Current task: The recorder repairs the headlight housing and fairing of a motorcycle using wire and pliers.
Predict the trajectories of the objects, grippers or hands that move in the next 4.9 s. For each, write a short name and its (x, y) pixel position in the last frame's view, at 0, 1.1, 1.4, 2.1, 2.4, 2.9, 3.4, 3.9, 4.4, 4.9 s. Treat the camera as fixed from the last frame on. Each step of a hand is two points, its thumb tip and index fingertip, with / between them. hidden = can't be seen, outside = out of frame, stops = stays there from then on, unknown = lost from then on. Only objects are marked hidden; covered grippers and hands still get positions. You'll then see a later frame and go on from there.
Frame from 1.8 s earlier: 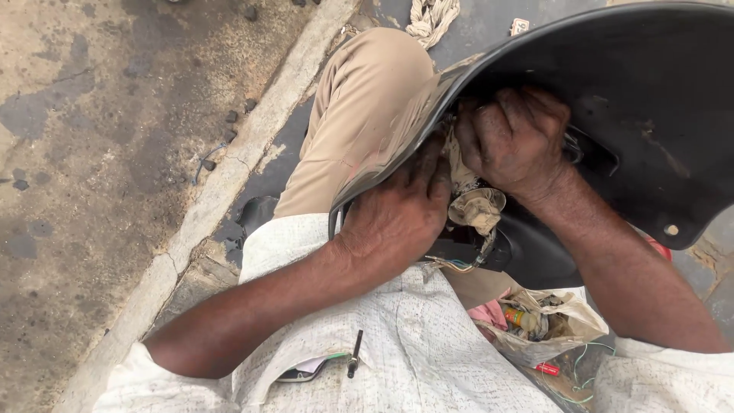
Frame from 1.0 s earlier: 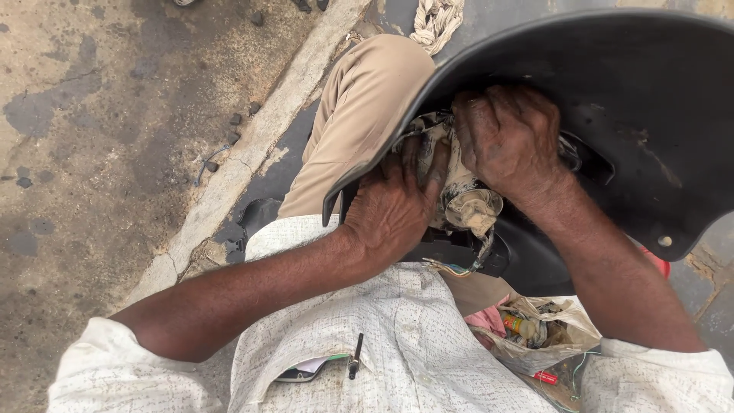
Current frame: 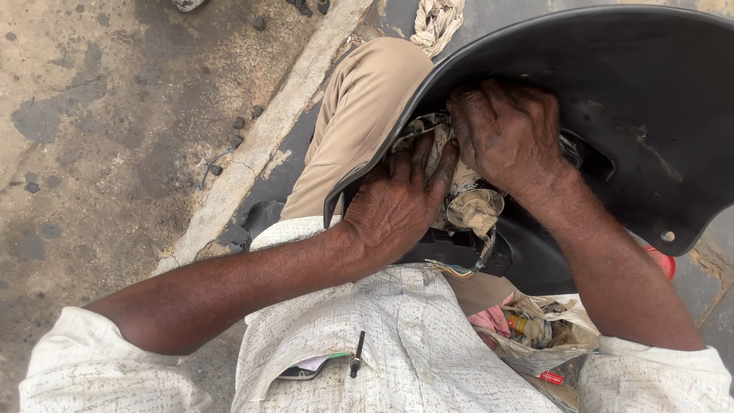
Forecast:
black plastic motorcycle fairing: (568, 147) (570, 142) (567, 136) (577, 157) (574, 175) (564, 179) (566, 182) (552, 209) (545, 207) (541, 209)
muddy headlight unit with wires: (461, 178) (464, 177) (462, 176) (454, 176) (449, 189) (459, 226) (447, 215) (452, 246) (429, 241) (447, 253)
left hand: (422, 199)/(445, 144) (407, 192)/(453, 148) (408, 187)/(457, 143) (455, 293)/(465, 246) (435, 87)/(447, 31) (425, 106)/(448, 110) (415, 109)/(405, 159) (431, 133)/(427, 162) (429, 133)/(420, 164) (436, 134)/(443, 152)
right hand: (455, 104)/(463, 97) (466, 103)/(470, 103) (464, 101)/(470, 98) (479, 101)/(482, 95) (482, 110)/(479, 94) (467, 141)/(482, 118) (484, 142)/(486, 125) (491, 196)/(485, 177) (449, 208)/(444, 178) (477, 203)/(475, 207)

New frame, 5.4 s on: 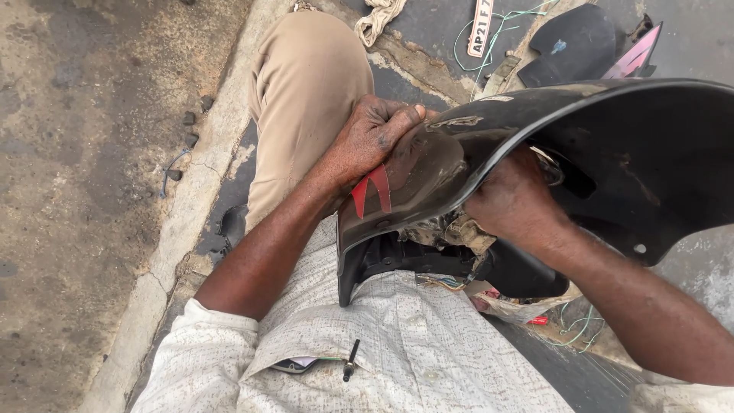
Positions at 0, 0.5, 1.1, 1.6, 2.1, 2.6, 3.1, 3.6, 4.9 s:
black plastic motorcycle fairing: (539, 172) (545, 155) (547, 145) (550, 141) (541, 142) (527, 155) (526, 157) (514, 163) (530, 152)
muddy headlight unit with wires: (445, 229) (431, 218) (443, 207) (443, 202) (441, 201) (441, 186) (445, 178) (441, 180) (434, 191)
left hand: (419, 109)/(406, 147) (423, 105)/(409, 143) (421, 99)/(404, 141) (419, 97)/(405, 138) (419, 96)/(403, 138) (418, 89)/(406, 127) (415, 86)/(422, 112) (375, 80)/(395, 85) (411, 86)/(414, 99)
right hand: (451, 183)/(446, 160) (449, 176)/(460, 166) (459, 163)/(454, 146) (457, 146)/(455, 132) (468, 144)/(477, 139) (465, 128)/(492, 92) (472, 129)/(475, 120) (473, 132)/(471, 121) (462, 156)/(450, 141)

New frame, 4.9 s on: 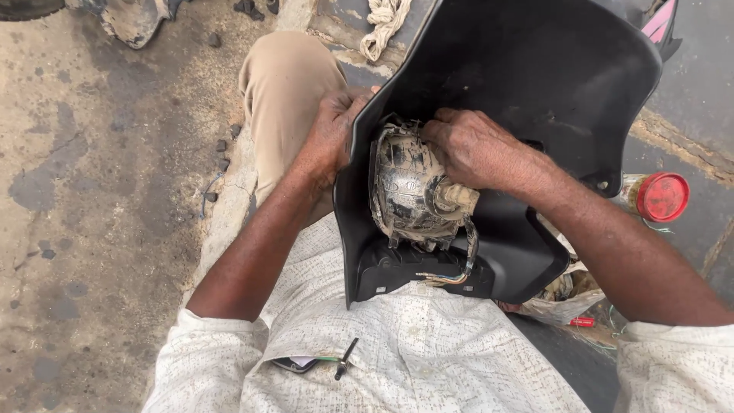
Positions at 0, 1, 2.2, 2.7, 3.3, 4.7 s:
black plastic motorcycle fairing: (499, 132) (486, 135) (486, 139) (491, 141) (495, 141) (509, 144)
left hand: (370, 88)/(386, 102) (373, 82)/(399, 68) (375, 88)/(402, 76) (380, 97)/(405, 74) (397, 90)/(417, 72) (408, 106)/(420, 81)
right hand: (439, 147)/(426, 135) (416, 145)/(429, 127) (425, 138)/(419, 120) (425, 121)/(429, 114) (429, 132)/(428, 120) (442, 120)/(426, 106)

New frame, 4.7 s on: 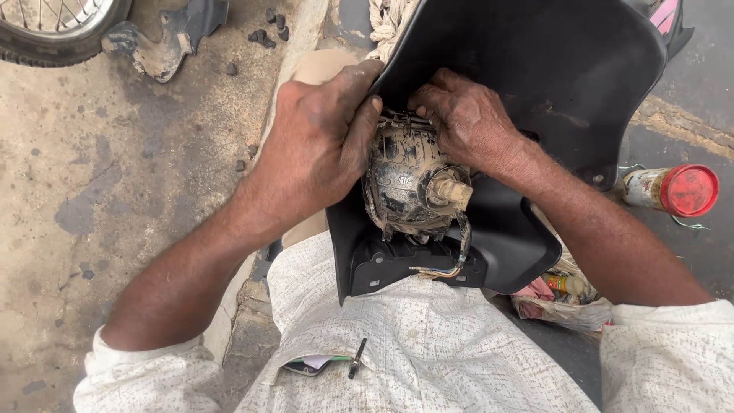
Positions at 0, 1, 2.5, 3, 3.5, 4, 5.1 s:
black plastic motorcycle fairing: (493, 132) (515, 131) (522, 132) (523, 135) (517, 137) (524, 140) (529, 149)
muddy headlight unit with wires: (413, 176) (418, 177) (423, 184) (423, 189) (431, 194) (438, 204) (425, 200)
left hand: (373, 98)/(384, 72) (386, 85)/(409, 73) (395, 95)/(422, 68) (396, 99)/(423, 100) (408, 106)/(424, 97) (417, 118)/(423, 105) (405, 100)/(412, 136)
right hand: (430, 111)/(413, 98) (439, 123)/(421, 108) (444, 118)/(452, 113) (452, 128)/(444, 112) (462, 116)/(474, 118) (471, 113)/(478, 98) (454, 162)/(442, 162)

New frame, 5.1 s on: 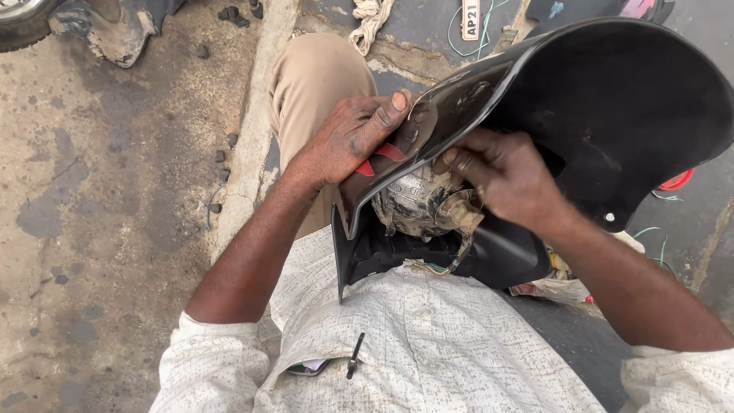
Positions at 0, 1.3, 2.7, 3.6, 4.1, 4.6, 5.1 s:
black plastic motorcycle fairing: (528, 143) (519, 137) (495, 133) (474, 119) (463, 123) (460, 125) (453, 121)
muddy headlight unit with wires: (424, 201) (424, 184) (422, 188) (420, 163) (428, 176) (425, 179) (424, 181)
left hand: (400, 103)/(405, 134) (401, 86)/(389, 140) (384, 85)/(404, 116) (372, 18)/outside (389, 164)/(402, 119) (385, 154)/(398, 114) (374, 168)/(392, 116)
right hand: (451, 160)/(439, 161) (455, 145)/(442, 136) (438, 144)/(417, 134) (440, 142)/(437, 133) (434, 133)/(426, 120) (429, 142)/(419, 122) (422, 157)/(405, 132)

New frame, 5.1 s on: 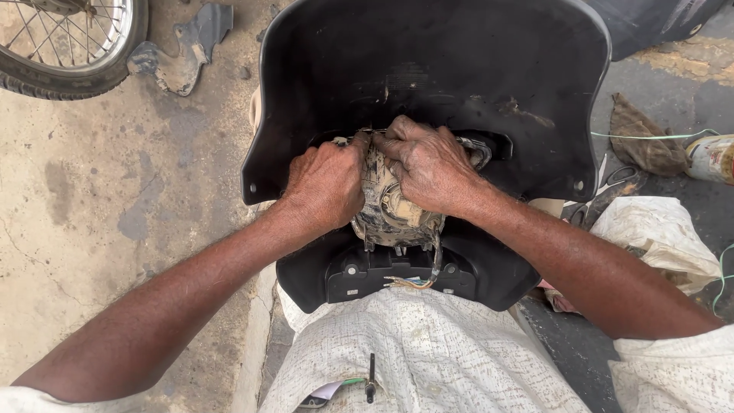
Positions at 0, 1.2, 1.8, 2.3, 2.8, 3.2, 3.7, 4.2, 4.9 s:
black plastic motorcycle fairing: (424, 132) (419, 129) (410, 127) (408, 137) (414, 131) (414, 130) (414, 123) stops
left hand: (339, 186)/(358, 131) (351, 153)/(345, 140) (346, 155)/(345, 140) (353, 164)/(347, 144) (348, 165)/(344, 146) (344, 168)/(340, 152) (338, 151)/(342, 126) (337, 135)/(341, 103) (338, 140)/(342, 108)
right hand: (394, 170)/(376, 146) (384, 167)/(368, 139) (384, 170)/(367, 146) (371, 181)/(359, 154) (367, 187)/(361, 160) (370, 177)/(365, 146) (371, 173)/(372, 157) (373, 167)/(368, 148) (374, 164)/(370, 146)

